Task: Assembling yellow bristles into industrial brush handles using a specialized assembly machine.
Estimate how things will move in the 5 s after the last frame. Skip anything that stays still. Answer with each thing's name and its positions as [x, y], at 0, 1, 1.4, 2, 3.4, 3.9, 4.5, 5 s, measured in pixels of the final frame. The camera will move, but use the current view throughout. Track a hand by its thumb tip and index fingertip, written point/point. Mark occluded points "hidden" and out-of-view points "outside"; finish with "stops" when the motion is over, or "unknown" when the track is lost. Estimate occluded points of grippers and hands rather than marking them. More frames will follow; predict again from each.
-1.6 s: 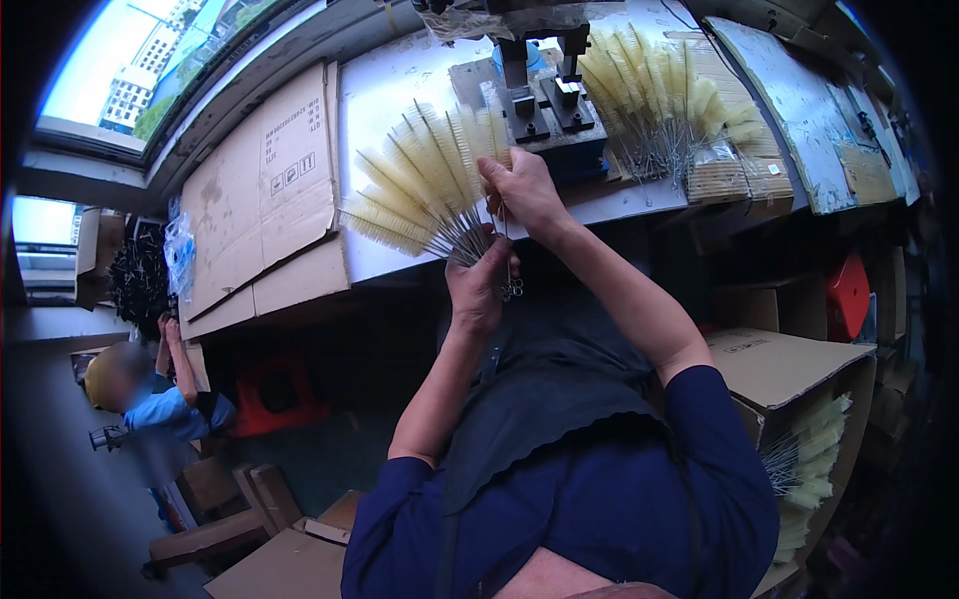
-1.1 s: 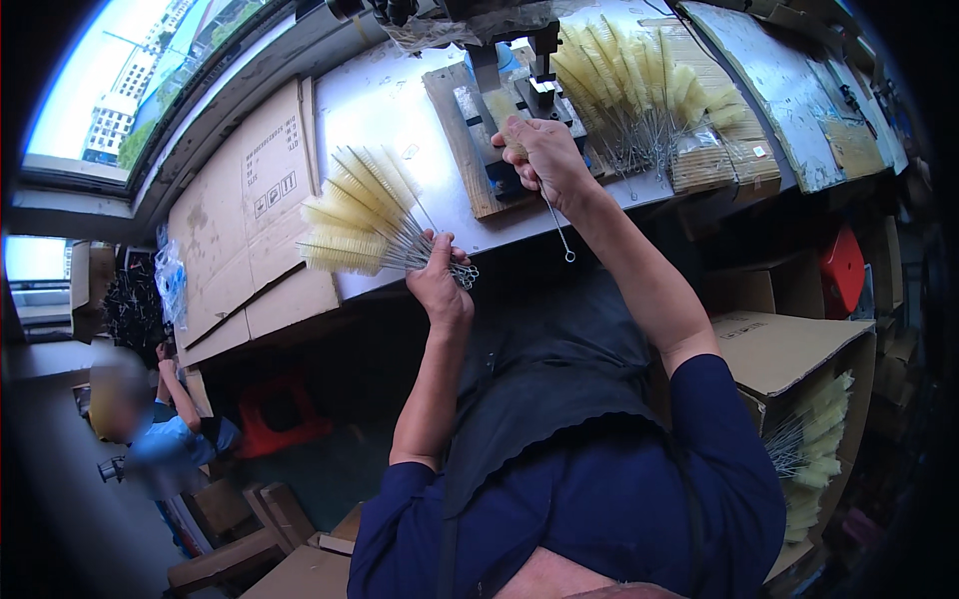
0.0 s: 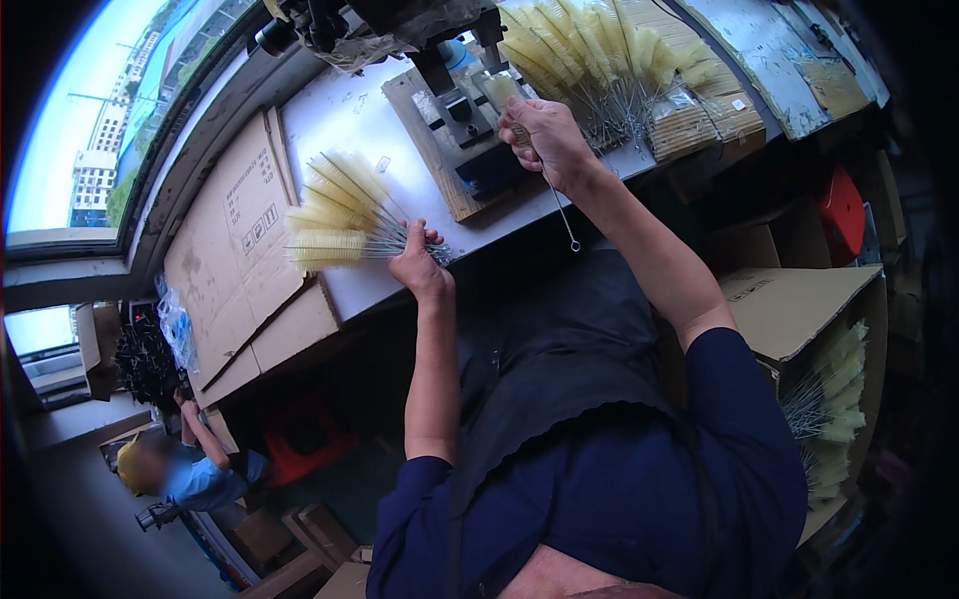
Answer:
bunch of yellow wire-handled brushes: [348, 222] [352, 221] [352, 221] [351, 219] [400, 223] [355, 221] [344, 214] [345, 211]
yellow wire-handled brush: [532, 150] [548, 132] [549, 131] [544, 127] hidden hidden hidden hidden
yellow wire-handled brush: hidden hidden hidden hidden [519, 167] [501, 157] [474, 158] [530, 147]
left hand: [418, 224]/[406, 223] [419, 225]/[408, 223] [419, 225]/[408, 223] [413, 223]/[405, 220] [484, 250]/[480, 245] [428, 228]/[424, 226] [417, 217]/[411, 218] [415, 217]/[411, 217]
right hand: [507, 103]/[505, 125] [514, 91]/[525, 104] [513, 93]/[521, 102] [513, 99]/[513, 114] [498, 136]/[492, 163] [478, 117]/[472, 149] [440, 117]/[438, 142] [511, 108]/[508, 139]

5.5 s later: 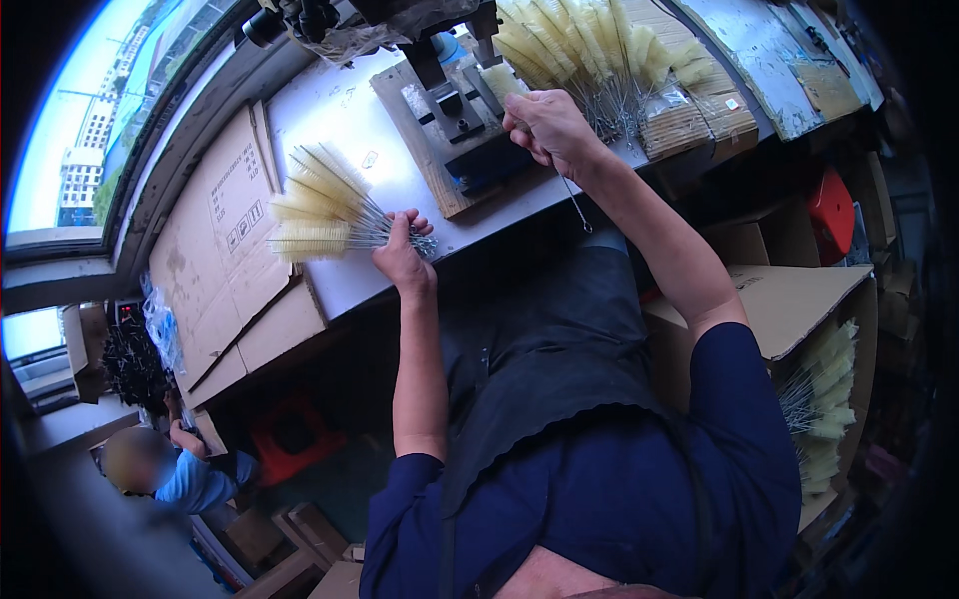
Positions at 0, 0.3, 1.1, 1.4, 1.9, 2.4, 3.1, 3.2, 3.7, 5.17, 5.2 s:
bunch of yellow wire-handled brushes: [333, 211] [332, 212] [333, 228] [338, 220] [392, 223] [326, 224] [335, 225] [335, 224] [335, 220] [347, 229] [351, 227]
yellow wire-handled brush: hidden hidden hidden hidden [466, 173] [507, 160] [436, 129] [471, 153] [516, 151] hidden hidden
left hand: [400, 216]/[398, 216] [388, 217]/[393, 217] [371, 225]/[380, 221] [381, 225]/[387, 223] [460, 242]/[460, 233] [394, 220]/[391, 219] [403, 220]/[398, 220] [403, 221]/[398, 220] [401, 221]/[397, 220] [395, 234]/[404, 233] [399, 233]/[408, 231]
right hand: [508, 100]/[510, 125] [508, 104]/[510, 125] [520, 83]/[523, 111] [564, 40]/[583, 30] [452, 139]/[446, 152] [486, 122]/[479, 146] [463, 79]/[440, 123] [444, 89]/[430, 126] [494, 115]/[491, 143] [553, 49]/[577, 40] [549, 53]/[572, 39]

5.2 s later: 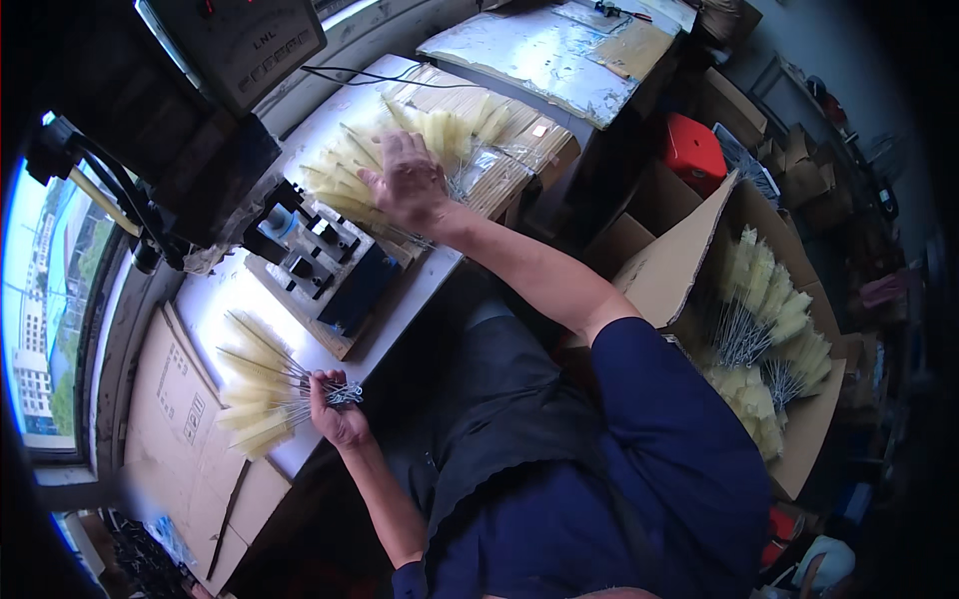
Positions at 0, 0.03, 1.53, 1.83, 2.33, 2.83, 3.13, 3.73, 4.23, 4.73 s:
yellow wire-handled brush: hidden hidden [383, 234] [376, 285] [351, 290] [328, 303] [339, 298] [374, 277] [381, 263] [379, 257]
left hand: [312, 381]/[319, 378] [315, 379]/[322, 375] [335, 368]/[333, 363] [309, 370]/[303, 367] [313, 363]/[310, 360] [316, 363]/[315, 362] [312, 364]/[311, 363] stops
right hand: [364, 177]/[383, 158] [360, 184]/[374, 161] [389, 201]/[365, 200] [349, 255]/[348, 275] [317, 249]/[315, 279] [299, 275]/[303, 292] [303, 272]/[313, 300] [344, 255]/[352, 278] [345, 236]/[355, 256] [345, 229]/[353, 249]

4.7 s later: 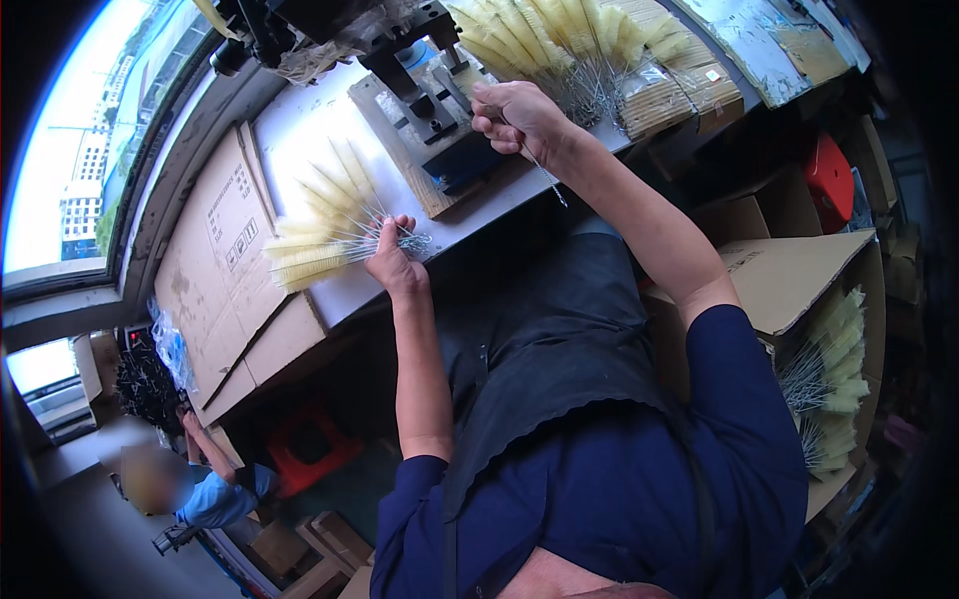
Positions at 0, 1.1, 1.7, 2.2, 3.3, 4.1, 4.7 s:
bunch of yellow wire-handled brushes: [333, 225] [329, 233] [366, 219] [325, 265] [329, 234] [327, 257] [325, 253]
yellow wire-handled brush: [506, 127] [565, 88] hidden hidden hidden hidden hidden
yellow wire-handled brush: hidden hidden [431, 179] [468, 162] [371, 190] [383, 190] [496, 144]
left hand: [390, 221]/[382, 219] [383, 224]/[380, 223] [458, 232]/[456, 225] [392, 248]/[389, 246] [400, 219]/[391, 215] [386, 235]/[383, 232] [388, 235]/[385, 232]
right hand: [476, 87]/[479, 110] [536, 43]/[540, 68] [409, 162]/[423, 165] [442, 122]/[436, 146] [372, 167]/[384, 185] [387, 193]/[385, 182] [486, 144]/[488, 145]

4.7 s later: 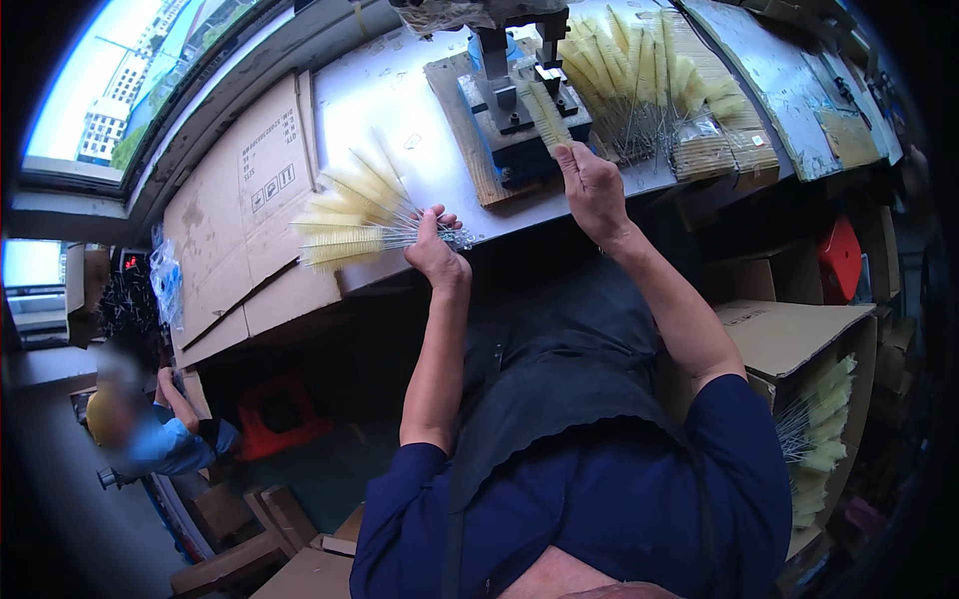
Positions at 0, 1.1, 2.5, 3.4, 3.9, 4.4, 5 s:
bunch of yellow wire-handled brushes: [364, 214] [368, 208] [400, 205] [356, 220] [360, 207] [362, 202] [370, 199]
yellow wire-handled brush: [566, 153] [591, 140] hidden hidden hidden hidden hidden
yellow wire-handled brush: hidden hidden [478, 169] [531, 150] [504, 150] [571, 144] [579, 143]
left hand: [432, 212]/[428, 210] [425, 211]/[424, 211] [494, 219]/[493, 217] [417, 218]/[428, 219] [419, 207]/[428, 209] stops
right hand: [559, 150]/[558, 152] [580, 118]/[588, 129] [472, 157]/[480, 169] [521, 103]/[506, 128] [500, 94]/[482, 123] [564, 106]/[559, 136] [560, 100]/[567, 124]

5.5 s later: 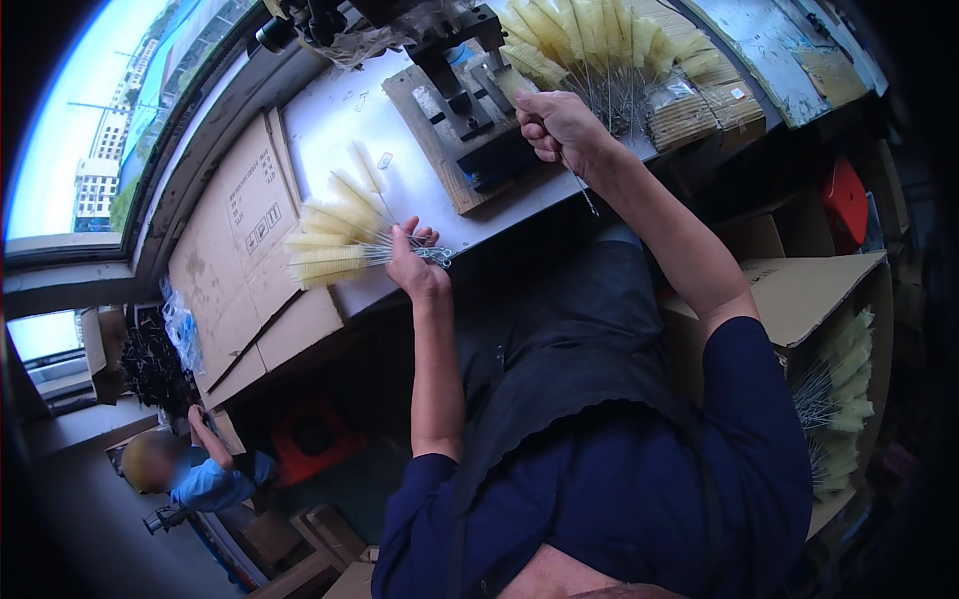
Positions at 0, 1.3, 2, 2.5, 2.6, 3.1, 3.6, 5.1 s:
bunch of yellow wire-handled brushes: [351, 229] [409, 230] [367, 242] [360, 231] [358, 236] [365, 231] [362, 231] [373, 220]
yellow wire-handled brush: hidden [477, 165] [497, 153] [480, 154] [484, 157] [532, 149] [546, 133] [563, 135]
left hand: [395, 230]/[402, 226] [489, 247]/[488, 246] [430, 236]/[429, 237] [420, 227]/[417, 231] [419, 229]/[417, 232] [416, 228]/[415, 230] [415, 228]/[416, 228] [428, 222]/[432, 220]
right hand: [518, 92]/[529, 116] [460, 136]/[453, 152] [473, 93]/[461, 128] [451, 103]/[447, 130] [456, 111]/[456, 133] [506, 104]/[506, 132] [511, 87]/[515, 110] [531, 101]/[541, 112]

